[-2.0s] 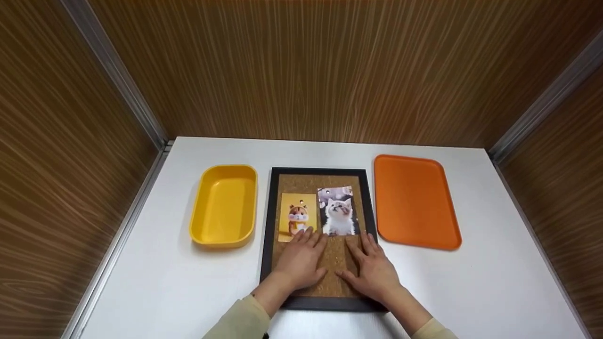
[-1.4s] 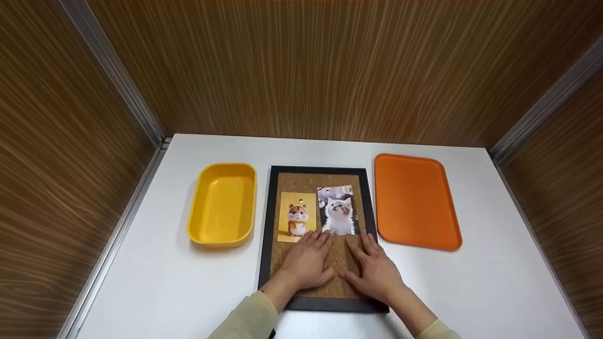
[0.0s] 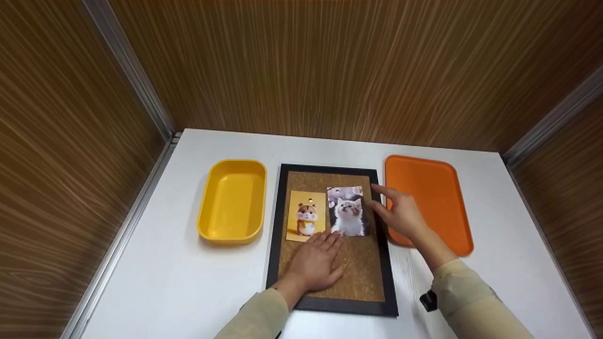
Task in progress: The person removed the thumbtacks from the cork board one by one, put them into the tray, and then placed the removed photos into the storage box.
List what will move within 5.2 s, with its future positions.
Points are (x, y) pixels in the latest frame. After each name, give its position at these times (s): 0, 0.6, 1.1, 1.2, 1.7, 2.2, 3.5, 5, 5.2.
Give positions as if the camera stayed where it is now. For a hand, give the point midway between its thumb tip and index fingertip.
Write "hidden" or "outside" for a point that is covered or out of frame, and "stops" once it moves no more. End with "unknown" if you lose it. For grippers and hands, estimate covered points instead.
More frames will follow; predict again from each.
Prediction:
right hand: (376, 193) (357, 177) (345, 180) (344, 182) (343, 185) stops

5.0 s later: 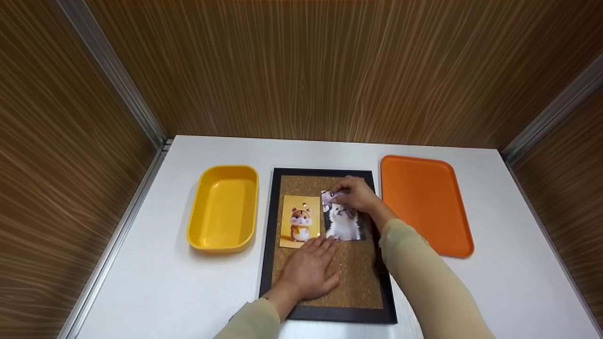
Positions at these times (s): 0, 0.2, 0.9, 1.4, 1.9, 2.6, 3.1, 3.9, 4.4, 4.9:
metal thumbtack: (332, 195) (332, 195) (332, 194) (332, 194) (332, 194) (332, 194) (333, 194) (333, 192) (336, 187) (347, 180)
right hand: (337, 194) (337, 193) (338, 191) (338, 191) (338, 191) (339, 192) (339, 191) (339, 188) (342, 184) (353, 179)

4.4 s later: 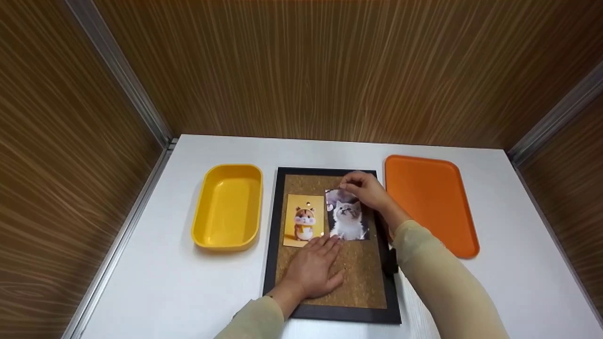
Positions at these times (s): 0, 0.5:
metal thumbtack: (340, 186) (351, 180)

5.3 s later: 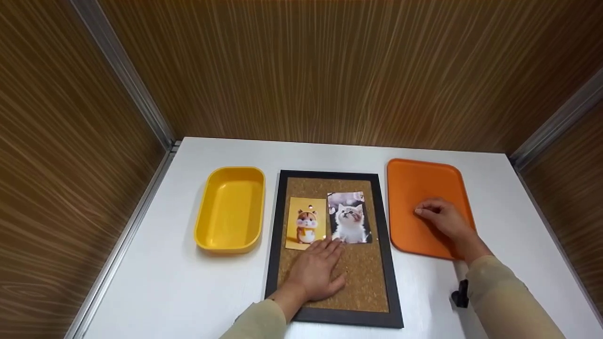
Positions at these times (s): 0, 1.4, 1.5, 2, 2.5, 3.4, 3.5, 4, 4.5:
right hand: (422, 206) (419, 207) (420, 206) (421, 198) (407, 183) (373, 184) (371, 185) (366, 190) (366, 190)

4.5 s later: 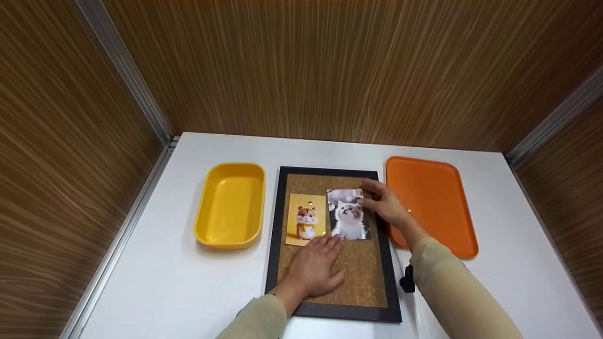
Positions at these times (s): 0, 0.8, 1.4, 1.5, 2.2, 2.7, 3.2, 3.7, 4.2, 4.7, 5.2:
right hand: (366, 187) (366, 187) (367, 186) (367, 187) (366, 198) (366, 204) (367, 209) stops

